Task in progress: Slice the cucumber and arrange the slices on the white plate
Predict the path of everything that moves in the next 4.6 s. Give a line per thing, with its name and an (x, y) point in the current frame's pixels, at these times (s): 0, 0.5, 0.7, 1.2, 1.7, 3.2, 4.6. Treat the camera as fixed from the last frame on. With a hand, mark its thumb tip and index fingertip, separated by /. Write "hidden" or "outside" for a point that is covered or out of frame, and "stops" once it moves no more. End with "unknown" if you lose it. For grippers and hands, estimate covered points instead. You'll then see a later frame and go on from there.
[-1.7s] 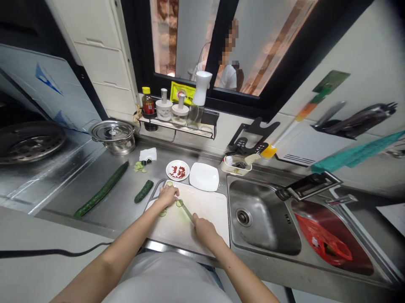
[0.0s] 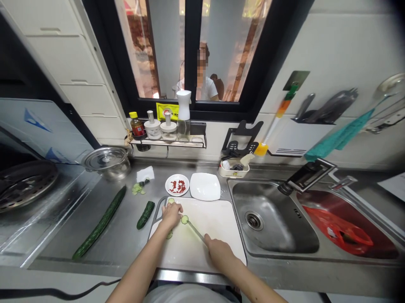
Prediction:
kitchen knife with black handle: (198, 234) (203, 238) (210, 233) (209, 234) stops
thin cucumber slice: (185, 220) (185, 220) (185, 219) (185, 220) (185, 220) (166, 237) (167, 240)
thin cucumber slice: (171, 200) (171, 200) (171, 200) (171, 200) (171, 200) (171, 200) (179, 206)
left hand: (180, 216)/(182, 213) (180, 214)/(183, 215) (182, 218)/(184, 218) (183, 217)/(184, 217) (183, 219)/(183, 218) (164, 237)/(164, 235) (177, 206)/(176, 205)
right hand: (215, 249)/(206, 241) (218, 252)/(212, 247) (220, 247)/(217, 243) (218, 246)/(215, 243) (215, 244)/(212, 242) stops

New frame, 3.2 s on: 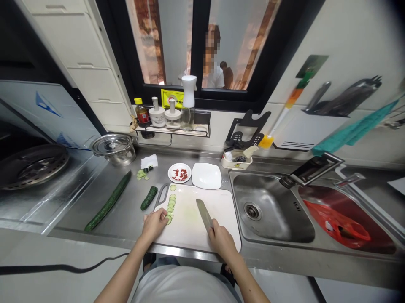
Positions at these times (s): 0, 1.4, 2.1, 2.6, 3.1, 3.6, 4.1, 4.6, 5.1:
kitchen knife with black handle: (206, 217) (206, 217) (201, 218) (200, 218) (198, 217) (197, 215) stops
thin cucumber slice: (173, 188) (181, 193) (188, 205) stops
left hand: (166, 218)/(166, 217) (179, 192)/(178, 191) (184, 200)/(184, 199) stops
right hand: (213, 227)/(211, 225) (213, 228)/(211, 225) (211, 230)/(208, 228) (213, 231)/(208, 228) (210, 229)/(204, 224) (208, 226)/(203, 221) stops

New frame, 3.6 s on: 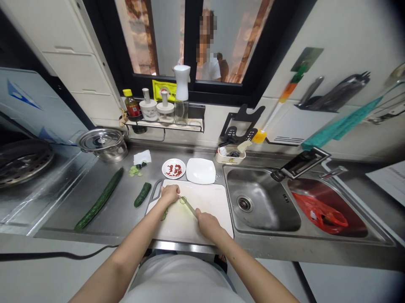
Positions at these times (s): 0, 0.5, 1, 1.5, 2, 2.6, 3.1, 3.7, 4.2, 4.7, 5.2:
kitchen knife with black handle: (192, 210) (191, 208) (191, 208) (191, 208) (192, 209) (198, 216) (201, 219) (200, 220) (200, 219) (210, 214) (221, 208)
thin cucumber slice: (183, 200) (183, 200) (183, 200) (183, 200) (183, 200) (184, 200) (184, 201) (163, 220) stops
left hand: (180, 197)/(178, 193) (179, 197)/(178, 194) (180, 197)/(178, 193) (180, 197)/(178, 193) (180, 197)/(178, 194) (181, 198)/(181, 197) (181, 199)/(181, 199) (162, 218)/(159, 217) (157, 220)/(157, 219) (157, 215)/(157, 214) (171, 207)/(172, 205)
right hand: (202, 220)/(197, 215) (202, 216)/(198, 213) (204, 217)/(199, 214) (204, 217)/(199, 214) (204, 218)/(199, 215) (210, 230)/(205, 224) (211, 231)/(206, 226) (210, 230)/(205, 225) (208, 229)/(205, 223) (213, 219)/(211, 217) (221, 210)/(221, 211)

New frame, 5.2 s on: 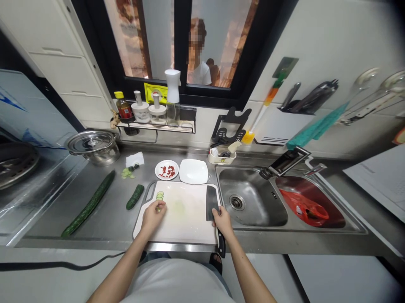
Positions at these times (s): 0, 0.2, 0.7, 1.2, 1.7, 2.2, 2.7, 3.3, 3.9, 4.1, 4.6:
square white plate: (194, 171) (194, 171) (194, 171) (194, 171) (194, 172) (196, 174) (192, 185) (183, 205) (183, 208) stops
left hand: (165, 207)/(165, 206) (173, 202)/(173, 200) (181, 188)/(179, 184) unknown
right hand: (213, 208)/(214, 209) (215, 209)/(219, 205) (214, 210)/(218, 208) (212, 184)/(215, 182) (207, 179)/(209, 181) (211, 180)/(211, 183) (208, 191)/(211, 195) (200, 213)/(204, 218) (200, 220)/(202, 224) stops

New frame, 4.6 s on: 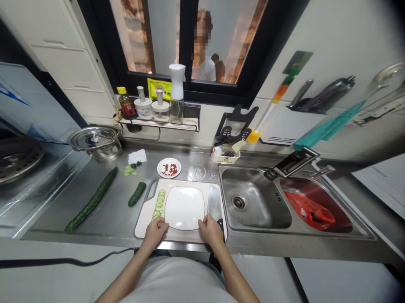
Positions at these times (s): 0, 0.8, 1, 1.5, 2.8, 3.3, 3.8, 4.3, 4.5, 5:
thin cucumber slice: (155, 217) (155, 217) (156, 220) (155, 219) (179, 197) (183, 194) (181, 193) stops
left hand: (167, 224)/(165, 226) (152, 219)/(150, 218) (153, 219)/(151, 218) (153, 219)/(152, 220) (179, 196)/(176, 193) (182, 192)/(181, 186) (182, 194)/(180, 184) (185, 193)/(181, 184) (186, 193)/(182, 185) (182, 193)/(183, 187)
right hand: (201, 220)/(203, 223) (205, 216)/(205, 217) (204, 215)/(204, 216) (204, 215)/(203, 216) (185, 196)/(183, 198) (187, 194)/(184, 195) (186, 195)/(184, 195) (186, 195)/(186, 197) stops

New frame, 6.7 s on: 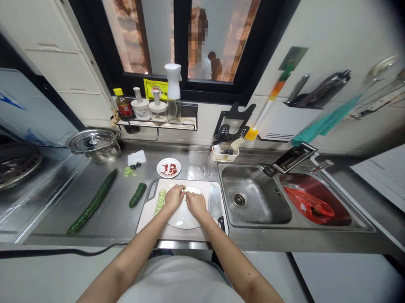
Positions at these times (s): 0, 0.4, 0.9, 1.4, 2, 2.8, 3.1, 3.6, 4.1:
thin cucumber slice: hidden hidden (158, 214) (158, 214) (159, 216) (161, 209) (165, 204) (160, 209) (156, 214)
left hand: (184, 192)/(185, 189) (183, 192)/(185, 189) (181, 194)/(183, 191) (155, 216)/(154, 213) (156, 218)/(155, 218) (159, 207)/(155, 207) (162, 201)/(159, 200) (157, 207)/(155, 204) (154, 211)/(152, 207)
right hand: (188, 196)/(187, 195) (188, 197)/(187, 196) (190, 199)/(189, 193) (199, 205)/(197, 200) (199, 211)/(196, 205) (198, 208)/(195, 203) (190, 202)/(188, 202) (164, 203)/(166, 204) (159, 211)/(158, 210)

